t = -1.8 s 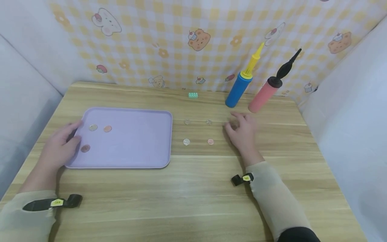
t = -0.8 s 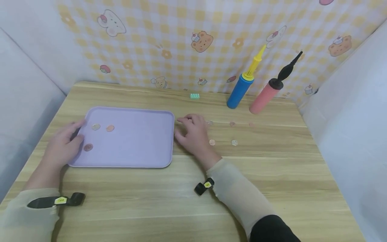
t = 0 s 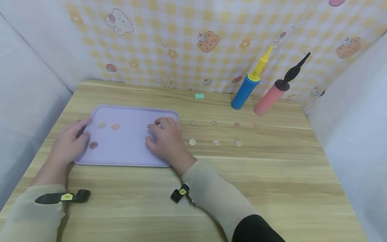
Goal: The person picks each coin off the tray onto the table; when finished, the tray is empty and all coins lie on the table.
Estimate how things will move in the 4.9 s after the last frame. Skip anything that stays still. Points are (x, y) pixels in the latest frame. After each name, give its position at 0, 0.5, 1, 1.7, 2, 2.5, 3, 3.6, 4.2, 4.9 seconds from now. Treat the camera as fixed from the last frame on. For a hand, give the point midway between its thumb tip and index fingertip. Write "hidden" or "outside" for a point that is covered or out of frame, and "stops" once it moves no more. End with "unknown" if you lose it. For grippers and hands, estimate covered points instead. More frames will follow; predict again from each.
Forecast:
shiny copper coin: (115, 126) (115, 126) (115, 132) (114, 139) (114, 141) (109, 143) (108, 134) (109, 138) (122, 145) (166, 142)
right hand: (145, 132) (123, 139) (107, 133) (108, 139) (107, 141) (102, 143) (102, 134) (102, 139) (115, 147) (160, 143)

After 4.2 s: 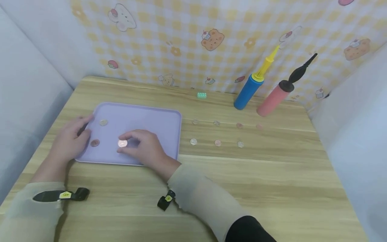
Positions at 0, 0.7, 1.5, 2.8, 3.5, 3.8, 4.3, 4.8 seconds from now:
shiny copper coin: (122, 143) (168, 141) (227, 139) (258, 146) hidden hidden hidden (260, 147)
right hand: (115, 145) (161, 142) (222, 140) (257, 148) (257, 146) (261, 143) (248, 140) (208, 138)

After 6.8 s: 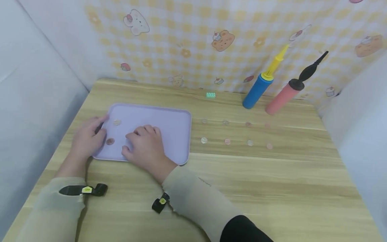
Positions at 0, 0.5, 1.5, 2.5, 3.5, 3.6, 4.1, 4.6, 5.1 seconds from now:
dark copper coin: (110, 141) (110, 141) (111, 145) (111, 144) (120, 148) (125, 147) (144, 145) (172, 141) (202, 138)
right hand: (122, 142) (108, 140) (107, 148) (102, 145) (113, 151) (117, 150) (137, 148) (166, 144) (197, 140)

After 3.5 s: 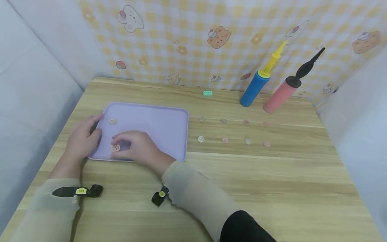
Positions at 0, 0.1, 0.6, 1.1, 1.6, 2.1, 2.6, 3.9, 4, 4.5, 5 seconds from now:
dark copper coin: (115, 148) (120, 147) (140, 145) (169, 141) (199, 138) (227, 136) (255, 138) (283, 146) (283, 146) (289, 146) (289, 146)
right hand: (107, 152) (112, 151) (133, 148) (162, 144) (193, 139) (222, 137) (250, 137) (283, 144) (283, 144) (288, 146) (288, 146)

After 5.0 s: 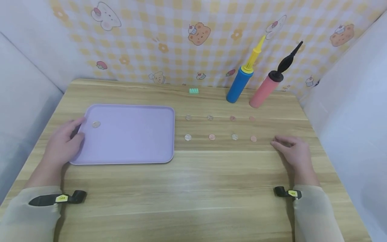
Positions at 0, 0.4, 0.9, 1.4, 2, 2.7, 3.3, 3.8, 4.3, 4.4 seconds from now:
silver coin: (96, 124) (96, 124) (96, 124) (96, 124) (96, 124) (96, 124) (96, 124) (96, 124) (95, 131) (95, 132)
right hand: (273, 140) (277, 135) (246, 124) (193, 120) (161, 122) (137, 128) (111, 131) (90, 125) (87, 130) (88, 132)

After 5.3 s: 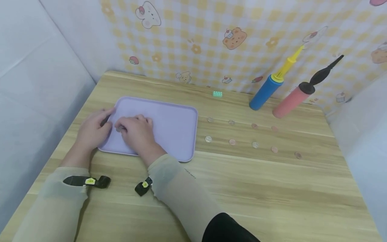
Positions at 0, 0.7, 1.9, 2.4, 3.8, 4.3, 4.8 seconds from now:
silver coin: (120, 128) (118, 132) (133, 137) (155, 134) (259, 120) (292, 122) (296, 128)
right hand: (113, 128) (110, 132) (126, 139) (150, 136) (255, 118) (290, 121) (294, 125)

